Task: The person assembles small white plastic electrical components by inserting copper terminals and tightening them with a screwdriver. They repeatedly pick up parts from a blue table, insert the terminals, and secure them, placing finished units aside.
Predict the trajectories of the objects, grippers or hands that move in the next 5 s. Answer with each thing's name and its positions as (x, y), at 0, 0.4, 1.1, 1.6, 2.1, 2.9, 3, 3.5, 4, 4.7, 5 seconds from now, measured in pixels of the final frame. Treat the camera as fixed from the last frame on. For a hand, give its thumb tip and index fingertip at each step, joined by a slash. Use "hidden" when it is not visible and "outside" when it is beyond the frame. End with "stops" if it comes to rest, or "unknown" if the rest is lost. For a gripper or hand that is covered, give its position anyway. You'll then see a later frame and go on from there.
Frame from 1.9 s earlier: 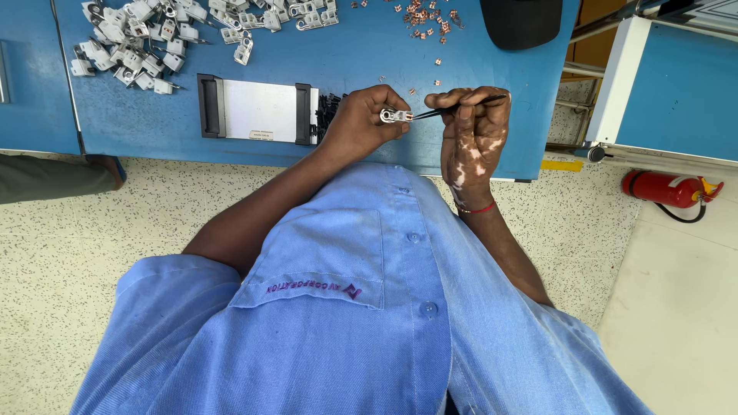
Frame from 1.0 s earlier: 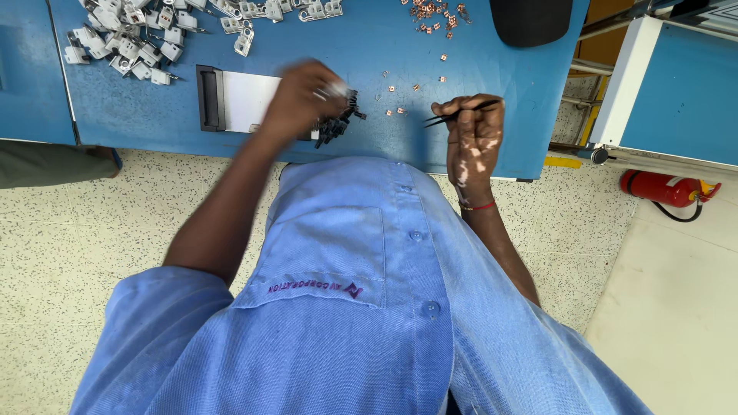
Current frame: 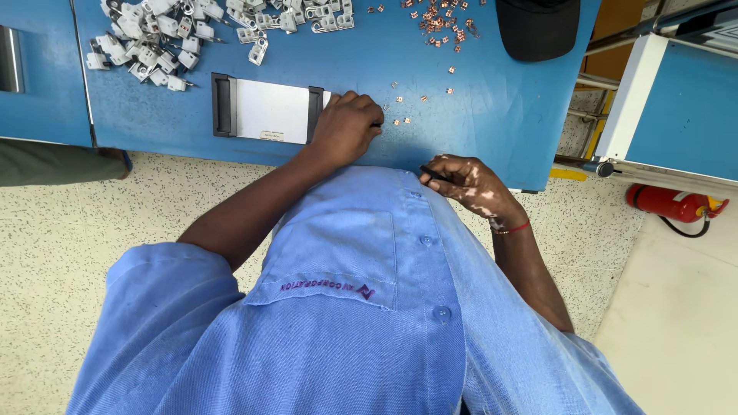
black tweezers: (437, 175) (429, 142) (443, 138) (432, 142) (432, 141) (435, 129) (437, 127) (471, 110) (471, 115) (462, 122) (459, 114)
white plastic housing: (257, 52) (257, 52) (257, 52) (257, 52) (257, 52) (362, 86) (396, 110) (423, 124) (427, 126) (343, 87) hidden
small black plastic plunger: hidden (410, 133) (413, 140) (412, 139) (414, 136) (422, 126) (421, 125) (432, 130) hidden hidden hidden
left hand: (377, 133)/(377, 125) (404, 138)/(408, 132) (406, 140)/(407, 139) (405, 137)/(408, 137) (410, 132)/(409, 136) (363, 96)/(356, 79) (391, 120)/(390, 102) (418, 133)/(423, 118) (421, 134)/(425, 119) (330, 96)/(334, 82) (198, 44)/(174, 12)
right hand: (430, 187)/(425, 182) (413, 154)/(416, 150) (421, 143)/(429, 131) (416, 143)/(420, 132) (415, 139)/(421, 132) (425, 133)/(432, 129) (422, 128)/(430, 124) (463, 109)/(459, 102) (471, 116)/(473, 109) (456, 122)/(453, 122) (453, 115)/(446, 113)

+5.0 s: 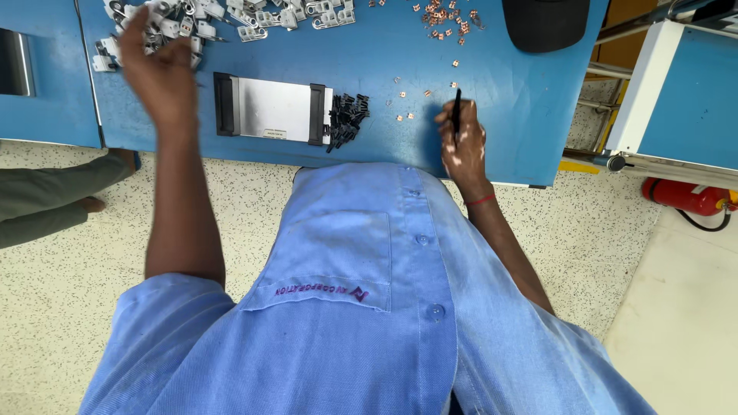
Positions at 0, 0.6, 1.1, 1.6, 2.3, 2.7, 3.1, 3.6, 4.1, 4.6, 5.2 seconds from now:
black tweezers: (457, 113) (446, 120) (444, 150) (436, 126) (443, 129) (445, 141) (452, 115) (463, 122) (479, 112) (466, 123) (425, 108)
white plastic housing: hidden hidden hidden hidden hidden hidden (414, 97) (417, 114) (419, 116) (413, 124) hidden
small black plastic plunger: hidden hidden (394, 115) (414, 120) (422, 121) (427, 116) (433, 112) hidden hidden hidden hidden
left hand: (193, 47)/(168, 16) (346, 107)/(357, 98) (394, 122)/(389, 111) (407, 126)/(410, 117) (401, 116)/(412, 110) (363, 34)/(355, 15) (414, 106)/(413, 92) (424, 124)/(429, 109) (426, 126)/(430, 113) (424, 134)/(430, 118) (217, 29)/outside
right hand: (451, 115)/(444, 113) (425, 128)/(433, 133) (420, 160)/(423, 156) (421, 123)/(423, 114) (429, 123)/(433, 122) (435, 141)/(443, 141) (441, 113)/(446, 111) (449, 112)/(445, 104) (496, 109)/(497, 104) (464, 123)/(460, 118) (423, 121)/(427, 114)

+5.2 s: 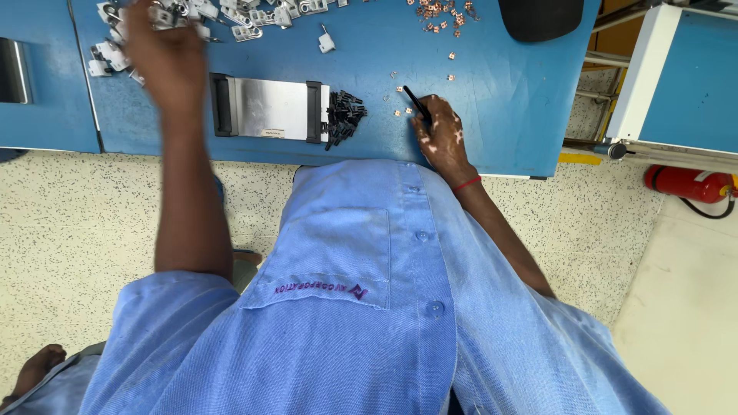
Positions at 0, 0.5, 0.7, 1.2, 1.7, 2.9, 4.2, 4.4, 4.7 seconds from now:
black tweezers: (417, 104) (429, 111) (440, 113) (429, 115) (421, 125) (437, 99) (453, 96) (436, 105) (447, 107)
white plastic housing: (326, 43) (326, 43) (326, 43) (326, 43) hidden (358, 96) (394, 108) (388, 112) (246, 37)
left hand: (200, 31)/outside (341, 102)/(351, 99) (355, 96)/(367, 86) (404, 109)/(405, 108) (313, 55)/(330, 42) (368, 104)/(365, 91) (408, 118)/(411, 101) (397, 119)/(401, 104) (258, 49)/(252, 30)
right hand: (416, 117)/(420, 109) (425, 121)/(424, 119) (428, 121)/(430, 119) (412, 115)/(419, 103) (417, 124)/(425, 122) (422, 103)/(430, 103) (447, 97)/(449, 91) (426, 107)/(426, 104) (440, 108)/(438, 107)

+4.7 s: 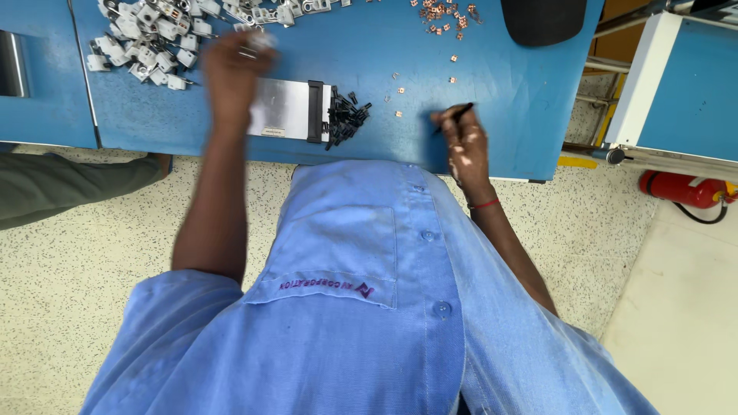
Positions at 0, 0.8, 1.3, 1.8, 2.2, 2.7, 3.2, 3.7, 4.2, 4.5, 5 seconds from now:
black tweezers: (455, 116) (417, 113) (437, 113) (435, 111) (442, 120) (439, 127) (448, 118) (455, 117) (443, 123) (483, 107) (465, 112)
white plastic housing: hidden hidden hidden hidden hidden hidden (371, 60) (381, 67) (408, 114) (412, 114) (414, 119)
small black plastic plunger: hidden hidden hidden (409, 115) (422, 118) (426, 118) (429, 119) (435, 118) hidden hidden hidden
left hand: (271, 53)/(266, 34) (359, 117)/(362, 106) (391, 121)/(385, 113) (404, 121)/(399, 113) (393, 107)/(386, 96) (326, 26)/(325, 13) (357, 68)/(361, 49) (387, 78)/(381, 63) (421, 125)/(420, 110) (420, 125)/(425, 108) (417, 129)/(421, 117)
right hand: (448, 117)/(446, 116) (413, 118)/(414, 118) (416, 120)/(425, 114) (410, 120)/(420, 107) (424, 121)/(430, 121) (428, 131)/(435, 130) (433, 119)/(437, 118) (440, 118)/(444, 116) (427, 113)/(432, 105) (479, 108)/(478, 103) (459, 112)/(458, 109)

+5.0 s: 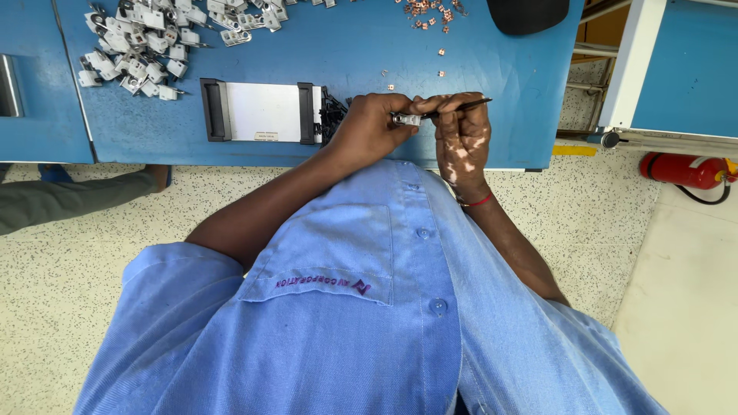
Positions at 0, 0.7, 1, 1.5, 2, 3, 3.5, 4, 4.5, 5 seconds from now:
black tweezers: (454, 108) (414, 93) (398, 94) (433, 116) (438, 116) (436, 132) (436, 132) (440, 133) (445, 118) (423, 118)
white plastic housing: hidden hidden hidden hidden hidden hidden hidden hidden (388, 100) (400, 119)
small black plastic plunger: hidden hidden hidden (382, 112) (411, 121) hidden hidden hidden (425, 120) hidden
bunch of white plastic housings: hidden (251, 16) (251, 16) (251, 16) (251, 16) (278, 10) (302, 26) stops
left hand: (409, 128)/(412, 116) (334, 91)/(337, 78) (350, 112)/(354, 104) (384, 122)/(381, 108) (406, 130)/(400, 111) (269, 55)/outside (269, 28)/(249, 1) outside (388, 107)/(393, 88) (412, 129)/(416, 115)
right hand: (448, 109)/(447, 106) (410, 97)/(412, 94) (391, 106)/(399, 100) (409, 122)/(419, 120) (410, 124)/(422, 114) (427, 129)/(434, 126) (428, 128)/(435, 126) (431, 131)/(438, 128) (426, 121)/(433, 116) (415, 120)/(422, 109)

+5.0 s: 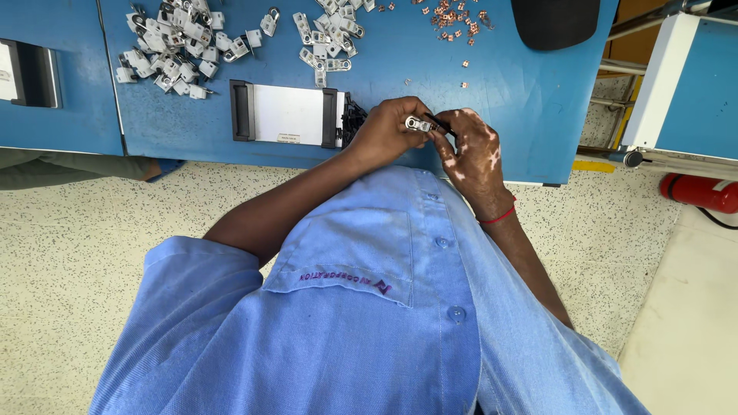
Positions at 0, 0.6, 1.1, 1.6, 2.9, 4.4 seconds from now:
black tweezers: (442, 126) (475, 112) (481, 89) (472, 70) (448, 126) (469, 96)
white plastic housing: (417, 124) (417, 121) (236, 49) hidden hidden hidden
white plastic housing: (321, 76) (321, 76) (321, 76) (321, 76) (321, 76) (422, 110)
small black plastic plunger: (392, 116) (392, 116) (392, 116) (392, 116) (424, 130) hidden
left hand: (429, 136)/(433, 122) (428, 131)/(430, 118) (248, 59)/(241, 40) (382, 119)/(384, 104) (411, 124)/(413, 121) (418, 117)/(425, 100)
right hand: (433, 127)/(441, 117) (467, 115)/(468, 109) (474, 92)/(473, 91) (467, 78)/(472, 76) (423, 135)/(436, 126) (455, 103)/(448, 99)

